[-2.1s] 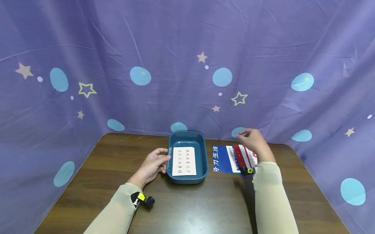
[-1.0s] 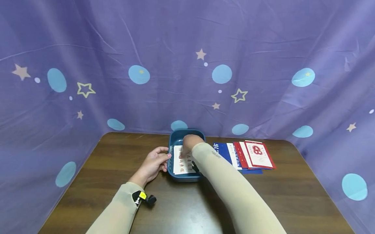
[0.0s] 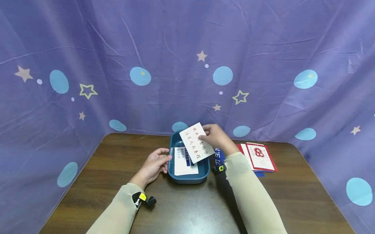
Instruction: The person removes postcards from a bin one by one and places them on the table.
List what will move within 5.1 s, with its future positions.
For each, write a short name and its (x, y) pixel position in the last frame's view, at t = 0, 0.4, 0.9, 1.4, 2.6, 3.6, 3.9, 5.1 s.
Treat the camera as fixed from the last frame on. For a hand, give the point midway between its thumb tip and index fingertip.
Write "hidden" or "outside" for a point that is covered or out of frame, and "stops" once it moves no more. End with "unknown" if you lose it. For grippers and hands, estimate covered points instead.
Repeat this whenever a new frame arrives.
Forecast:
white postcard with red calligraphy: (197, 143) (216, 138) (253, 144) (265, 153) (259, 156) stops
white postcard with blue text bars: (186, 161) (186, 161) (186, 161) (186, 161) (186, 161) (186, 161) (186, 161) (195, 143)
right hand: (195, 134) (216, 128) (252, 130) (268, 144) (245, 135) (180, 145) (180, 147) (194, 133)

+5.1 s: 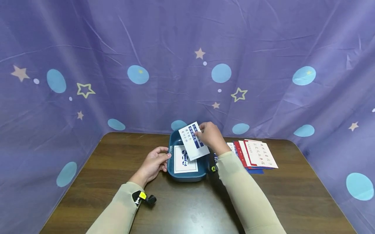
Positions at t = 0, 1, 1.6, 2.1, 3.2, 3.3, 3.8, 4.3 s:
white postcard with blue text bars: (194, 141) (257, 142) (264, 150) (262, 154) stops
right hand: (193, 132) (257, 129) (266, 138) (255, 138) (193, 137) (188, 138) (179, 147) (180, 151)

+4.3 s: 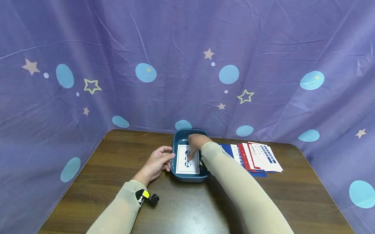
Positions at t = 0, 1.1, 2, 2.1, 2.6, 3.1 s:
white bordered postcard with blue emblem: (188, 159) (196, 146) (253, 138) (258, 141) (273, 151) (271, 156)
right hand: (184, 151) (195, 138) (256, 129) (261, 132) (275, 140) (273, 150)

